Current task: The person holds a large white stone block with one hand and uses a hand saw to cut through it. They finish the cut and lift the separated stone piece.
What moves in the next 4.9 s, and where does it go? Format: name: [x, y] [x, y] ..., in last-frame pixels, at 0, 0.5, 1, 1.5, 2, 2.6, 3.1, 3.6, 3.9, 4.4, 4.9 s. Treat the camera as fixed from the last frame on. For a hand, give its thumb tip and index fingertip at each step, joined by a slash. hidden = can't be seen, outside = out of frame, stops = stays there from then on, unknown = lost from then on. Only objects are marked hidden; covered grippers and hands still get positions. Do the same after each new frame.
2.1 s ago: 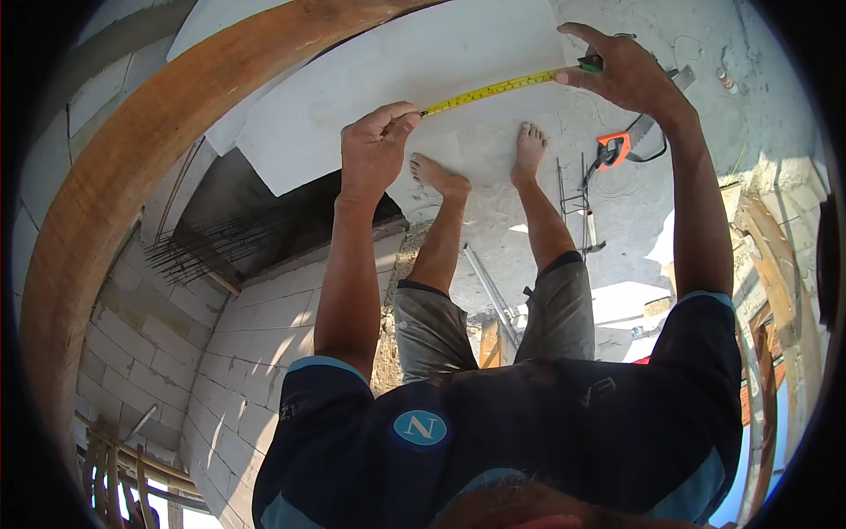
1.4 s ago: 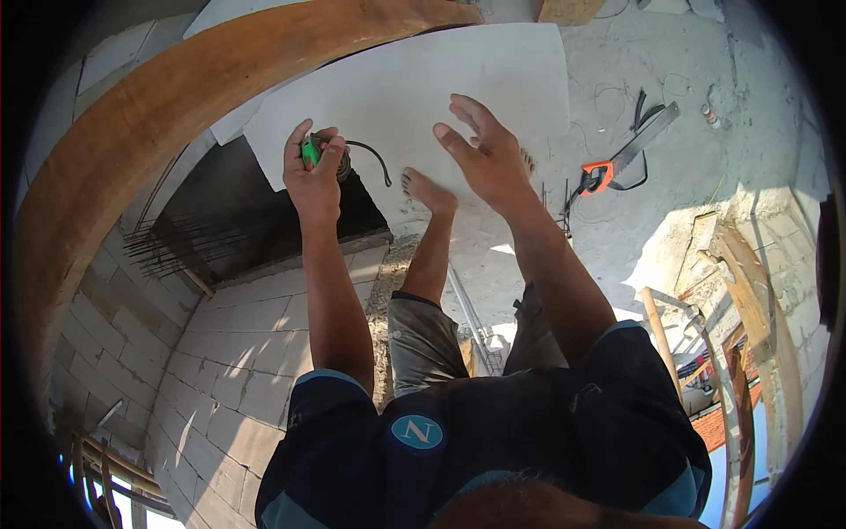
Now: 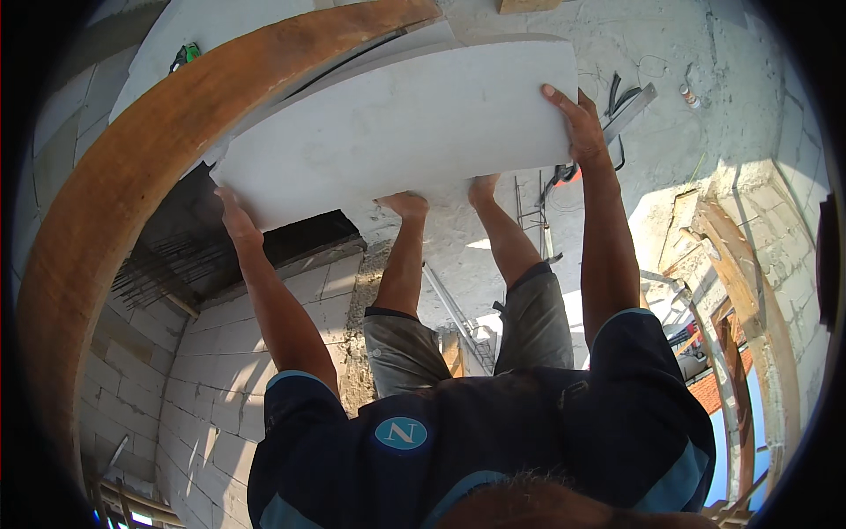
large white stone block: [400, 127] [448, 94] [455, 80] [458, 85] [455, 68] [446, 65] stops
hand saw with orange handle: [613, 128] [613, 128] [613, 128] [613, 128] [613, 128] [598, 147] [686, 250] [578, 235] [543, 216] stops
left hand: [217, 189]/[235, 188] [254, 153]/[272, 154] [348, 129]/[312, 119] [421, 85]/[385, 55] [410, 80]/[375, 50] [403, 74]/[377, 44] [417, 76]/[386, 49] [423, 72]/[391, 45] stops
right hand: [544, 89]/[543, 84] [608, 66]/[598, 66] [606, 54]/[599, 58] [606, 58]/[620, 66] [569, 211]/[577, 208] [555, 162]/[563, 161] [654, 280]/[642, 290] [556, 283]/[586, 256] [527, 265]/[555, 235] [526, 262]/[542, 250] [525, 267]/[554, 238]

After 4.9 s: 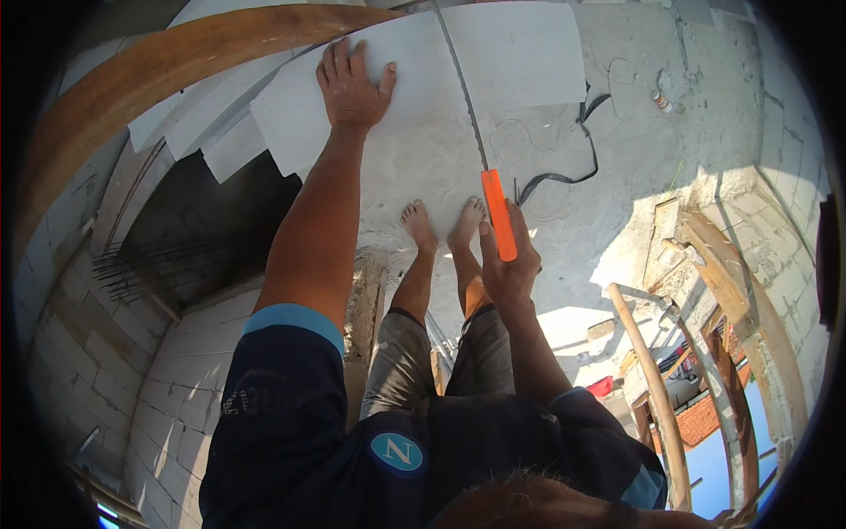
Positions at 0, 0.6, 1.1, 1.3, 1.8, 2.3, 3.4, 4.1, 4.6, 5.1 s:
hand saw with orange handle: [482, 153] [474, 126] [470, 98] [474, 129] [479, 136] [487, 161] [474, 111] [483, 161] [484, 180] [485, 198]
right hand: [480, 228]/[508, 200] [474, 200]/[499, 170] [468, 161]/[497, 130] [480, 200]/[501, 168] [481, 206]/[498, 180] [491, 234]/[506, 205] [480, 172]/[490, 152] [484, 219]/[500, 194] [482, 232]/[495, 207] [480, 247]/[498, 222]

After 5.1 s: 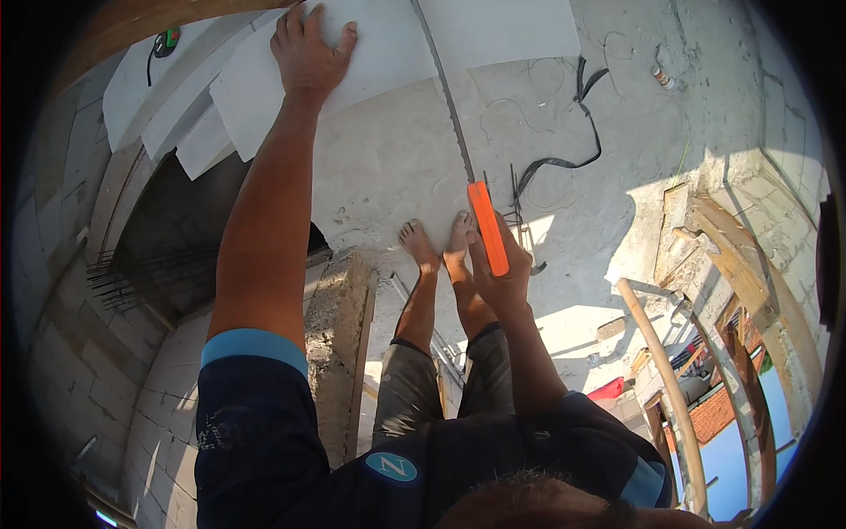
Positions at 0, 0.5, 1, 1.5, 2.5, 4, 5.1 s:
hand saw with orange handle: [468, 164] [474, 175] [470, 144] [457, 106] [467, 141] outside [450, 61]
left hand: [353, 29]/[321, 9] [353, 29]/[323, 5] [349, 26]/[318, 4] [356, 24]/[325, 4] [362, 26]/[328, 6] [315, 26]/[261, 38] [318, 25]/[263, 39]
right hand: [467, 229]/[488, 197] [476, 242]/[495, 213] [470, 212]/[489, 177] [461, 178]/[479, 149] [470, 216]/[487, 187] [431, 48]/[450, 50] [461, 152]/[486, 111]

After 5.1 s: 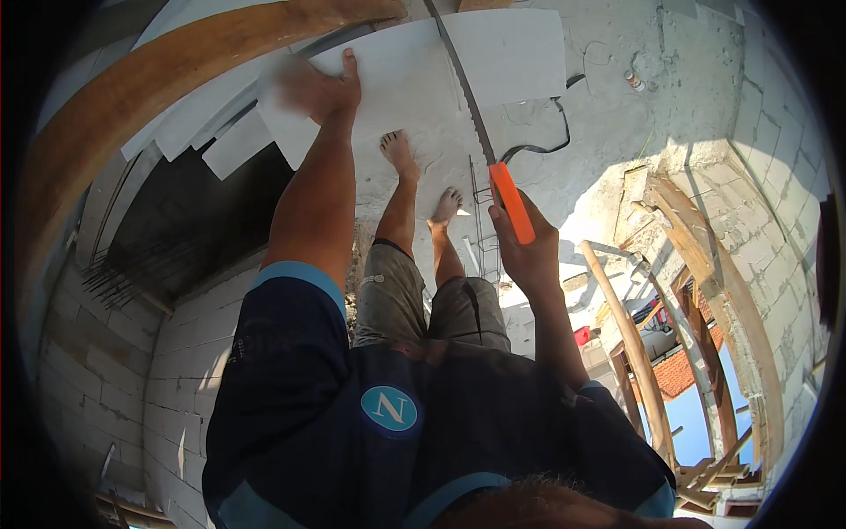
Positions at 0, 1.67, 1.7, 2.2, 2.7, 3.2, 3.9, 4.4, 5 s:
hand saw with orange handle: [486, 147] [468, 87] [468, 108] [483, 139] [492, 164] [495, 170] [468, 101] [474, 128] [490, 157]
right hand: [492, 208]/[504, 182] [470, 153]/[481, 135] [469, 161]/[481, 143] [486, 199]/[499, 171] [497, 229]/[510, 196] [503, 228]/[510, 200] [471, 154]/[481, 141] [485, 198]/[498, 174] [495, 218]/[505, 191]

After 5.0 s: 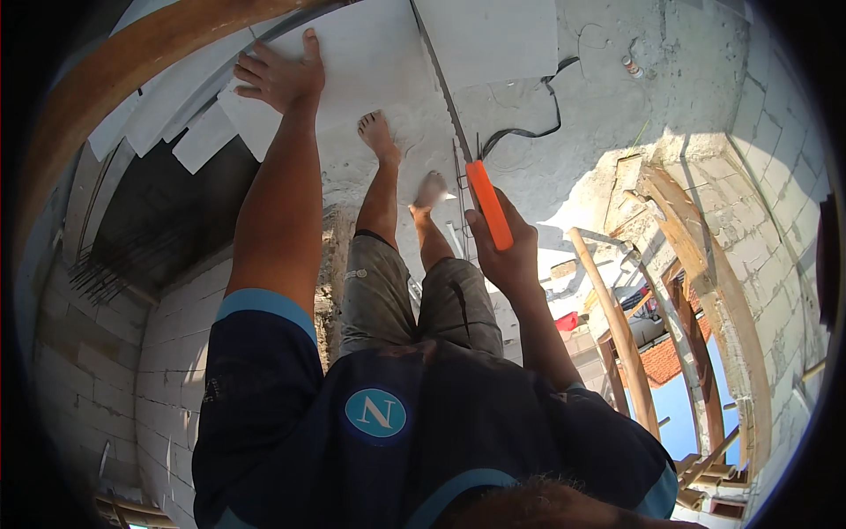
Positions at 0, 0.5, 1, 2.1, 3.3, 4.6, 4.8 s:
hand saw with orange handle: [464, 145] [447, 83] [447, 83] [462, 167] [454, 97] [438, 32] [463, 121]
right hand: [469, 215]/[481, 184] [447, 145]/[459, 122] [448, 138]/[457, 124] [471, 234]/[478, 204] [454, 153]/[463, 128] [445, 77]/[455, 80] [474, 202]/[485, 166]

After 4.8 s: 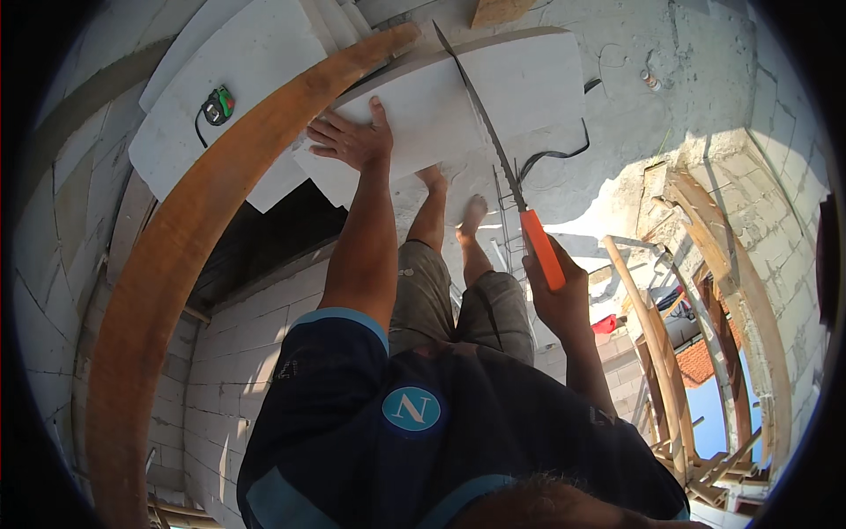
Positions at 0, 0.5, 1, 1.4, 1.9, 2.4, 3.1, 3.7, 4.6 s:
hand saw with orange handle: [516, 190] [512, 185] [506, 160] [516, 191] [512, 163] [504, 136] [521, 229] [507, 174] [504, 178]
left hand: [377, 99]/[318, 109] [376, 97]/[322, 110] [379, 92]/[323, 104] [373, 94]/[318, 106] [379, 86]/[324, 99] [380, 87]/[328, 97] [367, 91]/[316, 102] [368, 80]/[311, 90] [358, 76]/[298, 88]
right hand: [525, 255]/[533, 227] [526, 250]/[532, 219] [520, 210]/[520, 186] [528, 246]/[529, 220] [524, 217]/[524, 194] [518, 195]/[517, 173] [535, 276]/[539, 252] [513, 224]/[518, 199] [509, 228]/[515, 203]

